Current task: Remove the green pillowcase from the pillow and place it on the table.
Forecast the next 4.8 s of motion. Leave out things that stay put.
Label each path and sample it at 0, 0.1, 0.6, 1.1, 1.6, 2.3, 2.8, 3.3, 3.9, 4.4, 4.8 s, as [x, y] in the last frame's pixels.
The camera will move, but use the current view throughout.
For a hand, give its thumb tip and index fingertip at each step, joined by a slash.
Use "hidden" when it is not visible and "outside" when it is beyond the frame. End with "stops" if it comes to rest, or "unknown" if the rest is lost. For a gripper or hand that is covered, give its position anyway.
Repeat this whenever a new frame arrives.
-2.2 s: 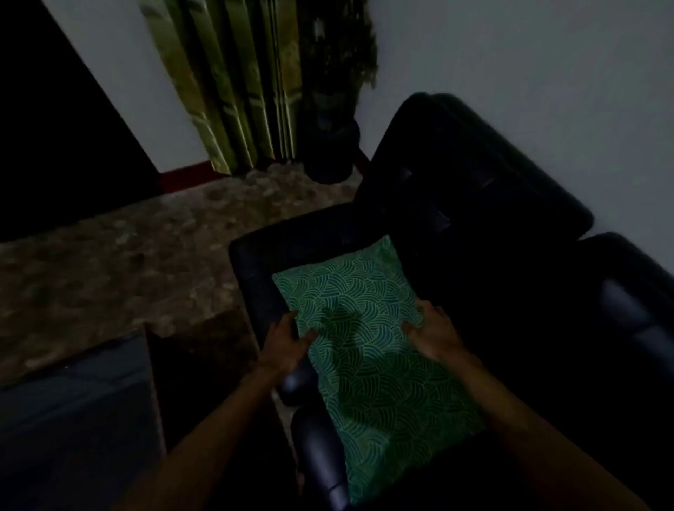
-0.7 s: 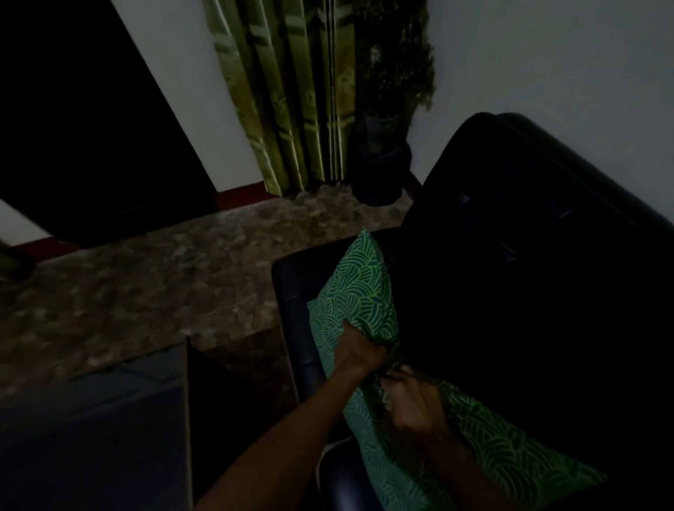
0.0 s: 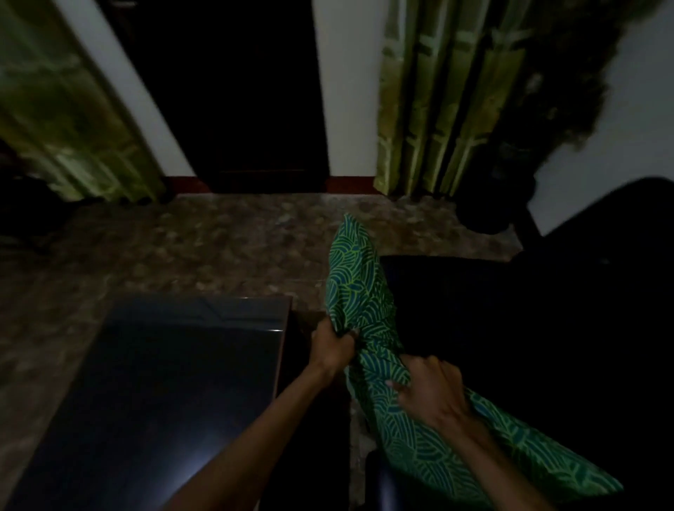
green patterned pillowcase: [405, 395] [366, 371] [196, 311] [182, 400] [191, 408] [232, 415] [246, 419] [236, 417] [221, 400] [223, 403] [226, 410]
beige pillow: hidden hidden hidden hidden hidden hidden [168, 421] [168, 421] [168, 421] [189, 387] [185, 418]
left hand: [354, 333]/[352, 324] [315, 315]/[314, 307] [147, 329]/[141, 325] [125, 435]/[120, 441] [160, 440]/[128, 472] [208, 447]/[180, 465] [196, 447]/[165, 455] [212, 453]/[211, 457] [221, 379]/[212, 381] [192, 385]/[176, 383] [205, 393]/[202, 393]
right hand: [383, 376]/[396, 363] [345, 353]/[355, 338] [221, 352]/[199, 329] [181, 426]/[149, 401] [185, 436]/[159, 413] [219, 434]/[201, 429] [228, 421]/[238, 407] [197, 413]/[177, 412] [194, 360]/[196, 355] [214, 364]/[227, 354] [204, 371]/[200, 367]

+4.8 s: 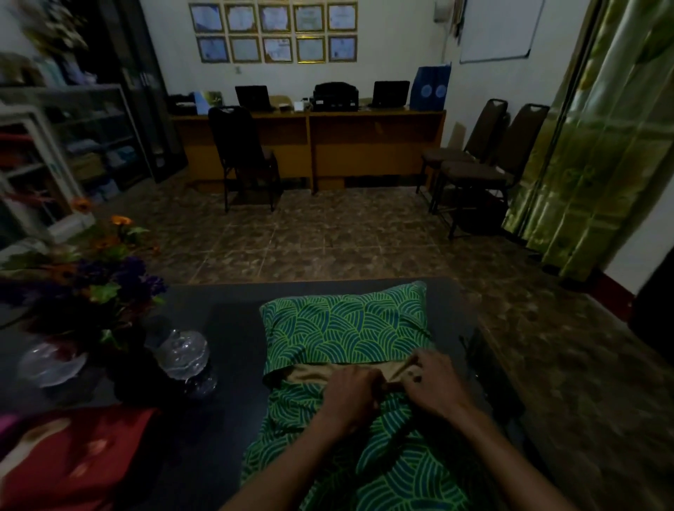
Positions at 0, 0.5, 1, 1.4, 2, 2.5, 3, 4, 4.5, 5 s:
green patterned pillowcase: [363, 427] [346, 387] [352, 372] [359, 366] [347, 415] [345, 414] [343, 419] [341, 429] [328, 443] [339, 451]
beige pillow: [348, 374] [339, 391] [341, 383] [337, 378] [358, 391] [332, 395] [359, 395] [314, 368] [332, 389] [320, 383]
left hand: [378, 388]/[378, 385] [337, 394]/[340, 387] [303, 381]/[301, 379] [294, 340]/[288, 333] [270, 347]/[269, 353] [257, 333]/[265, 333] [289, 348]/[277, 329] [266, 326]/[261, 314] [281, 365]/[287, 350] [272, 372]/[276, 365]
right hand: [404, 376]/[408, 370] [336, 357]/[343, 359] [297, 335]/[304, 334] [299, 338]/[311, 333] [300, 383]/[310, 389] [281, 382]/[299, 371] [295, 372]/[294, 377] [299, 387]/[310, 391] [294, 346]/[294, 343] [331, 298]/[331, 304]

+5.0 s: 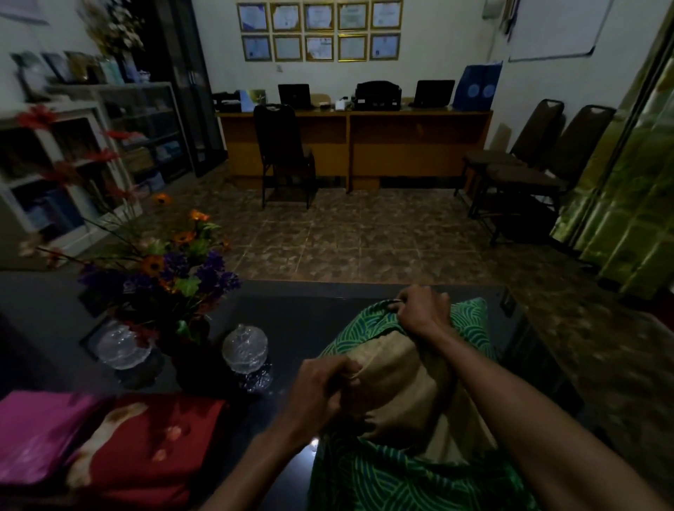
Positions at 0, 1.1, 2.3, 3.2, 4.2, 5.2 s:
green patterned pillowcase: [411, 464] [436, 480] [485, 474] [493, 470] [454, 495] [452, 468]
beige pillow: [405, 395] [425, 405] [427, 411] [425, 400] [417, 389] [398, 351]
left hand: [354, 378]/[358, 372] [365, 373]/[367, 368] [423, 379]/[424, 381] [450, 385]/[443, 388] [454, 347]/[440, 351] [468, 349]/[459, 349]
right hand: [399, 304]/[399, 311] [413, 318]/[423, 317] [477, 322]/[476, 317] [472, 321]/[477, 324] [492, 395]/[508, 369] [504, 428]/[504, 421]

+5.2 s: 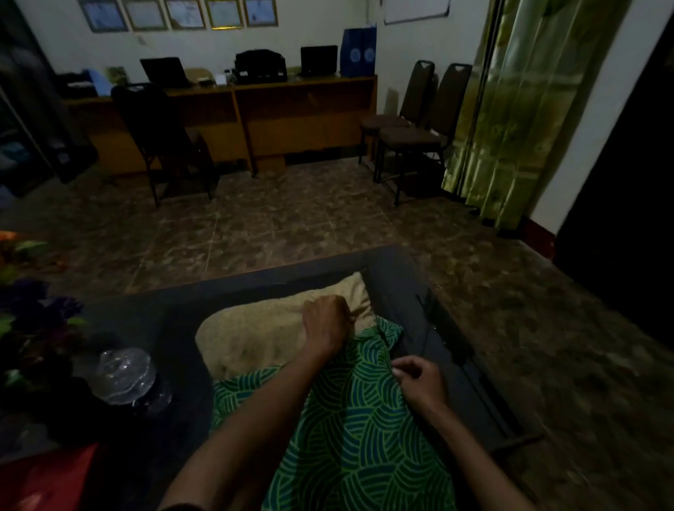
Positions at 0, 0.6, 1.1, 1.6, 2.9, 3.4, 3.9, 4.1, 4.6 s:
green patterned pillowcase: [353, 427] [333, 454] [337, 476] [336, 484] [301, 404] [319, 414] [313, 447] [309, 459] [301, 474]
beige pillow: [290, 332] [286, 333] [284, 333] [277, 334] [301, 322] [339, 305] [295, 329] stops
left hand: [353, 312]/[346, 315] [328, 292]/[325, 288] [356, 345]/[338, 333] [327, 303]/[321, 298] [237, 347]/[243, 329] [246, 381]/[263, 358] [237, 415]/[236, 433] [234, 423]/[221, 450] [218, 456]/[209, 482]
right hand: [394, 375]/[391, 370] [402, 387]/[395, 384] [397, 394]/[398, 405] [419, 406]/[421, 422] [264, 304]/[245, 297] [327, 256]/[323, 250] [254, 354]/[236, 343] [245, 367]/[230, 359] [259, 326]/[260, 311]

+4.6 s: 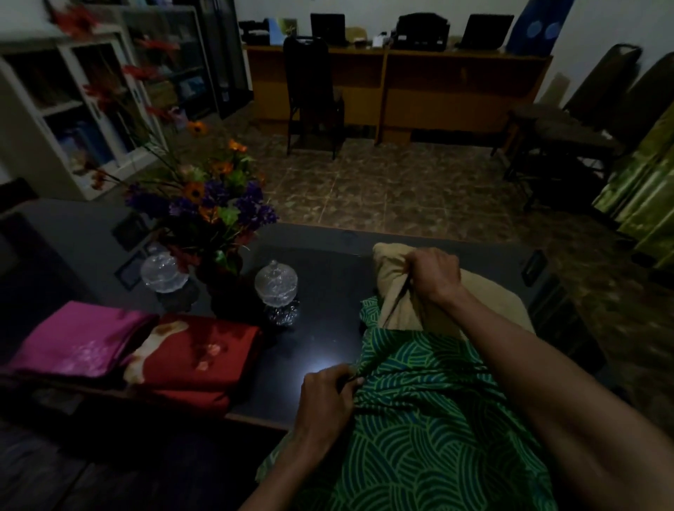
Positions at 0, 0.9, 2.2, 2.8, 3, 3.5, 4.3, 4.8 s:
green patterned pillowcase: [432, 421] [421, 470] [409, 471] [455, 455] [458, 434] [469, 418] [477, 442] [472, 452]
beige pillow: [448, 300] [439, 320] [443, 318] [440, 313] [440, 310] [441, 290] [435, 303] [435, 305]
left hand: [359, 375]/[350, 391] [339, 458]/[323, 422] [396, 325]/[381, 322] [526, 339]/[528, 320] [519, 340]/[510, 337] [481, 267]/[480, 264] [506, 305]/[502, 306] [513, 338]/[509, 329]
right hand: [407, 282]/[409, 269] [367, 368]/[369, 358] [406, 391]/[408, 388] [531, 401]/[534, 397] [530, 411]/[531, 412] [561, 411]/[569, 414] [598, 509]/outside [560, 467]/[576, 486]

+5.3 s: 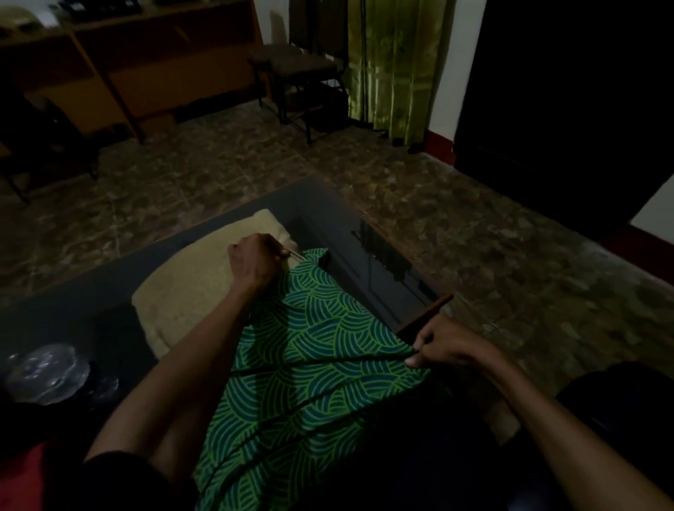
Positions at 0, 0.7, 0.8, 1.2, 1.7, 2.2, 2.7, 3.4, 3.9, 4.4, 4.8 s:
green patterned pillowcase: [311, 374] [309, 366] [309, 369] [290, 398] [278, 399] [277, 418] [264, 419] [261, 415] [259, 408] [245, 413] [258, 409]
beige pillow: [211, 284] [222, 281] [220, 283] [214, 283] [235, 282] [231, 291] [232, 286] [216, 291] stops
left hand: [279, 251]/[284, 251] [278, 247]/[282, 248] [280, 249]/[284, 250] [204, 328]/[189, 328] [197, 393]/[196, 421] [198, 451]/[195, 457] [180, 464]/[177, 470] [186, 440]/[166, 433] [160, 444]/[157, 458] [157, 448]/[133, 438] [175, 454]/[163, 446]
right hand: [406, 362]/[419, 358] [377, 327]/[380, 328] [380, 338]/[384, 337] [258, 286]/[249, 275] [190, 336]/[189, 337] [185, 321]/[178, 318] [180, 320]/[178, 322] [171, 371]/[168, 361] [170, 340]/[174, 343] [159, 372]/[159, 352] [163, 373]/[167, 366]

